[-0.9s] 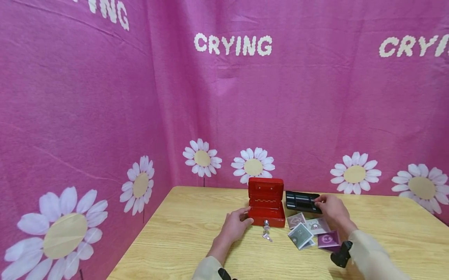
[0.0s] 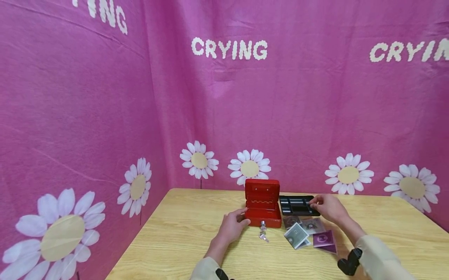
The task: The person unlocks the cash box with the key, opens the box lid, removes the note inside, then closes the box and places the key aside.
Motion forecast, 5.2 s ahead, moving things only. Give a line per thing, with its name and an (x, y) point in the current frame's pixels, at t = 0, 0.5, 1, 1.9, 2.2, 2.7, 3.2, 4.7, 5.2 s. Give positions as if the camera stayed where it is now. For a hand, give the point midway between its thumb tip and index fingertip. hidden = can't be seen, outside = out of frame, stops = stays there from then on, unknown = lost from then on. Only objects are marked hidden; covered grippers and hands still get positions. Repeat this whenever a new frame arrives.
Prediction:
black plastic coin tray: (300, 205) (289, 208) (273, 209) (263, 209) stops
right hand: (311, 202) (301, 206) (286, 205) (275, 205) (275, 206) (275, 207) (278, 197) (279, 192) (281, 200)

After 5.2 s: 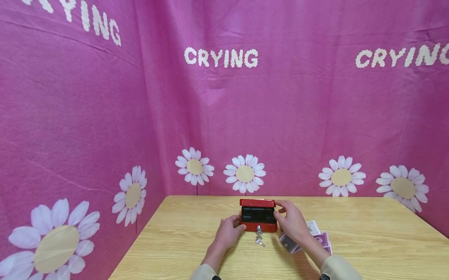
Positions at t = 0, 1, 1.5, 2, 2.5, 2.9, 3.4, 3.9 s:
right hand: (275, 203) (276, 215) (271, 218) (264, 229) (263, 231) (264, 230) stops

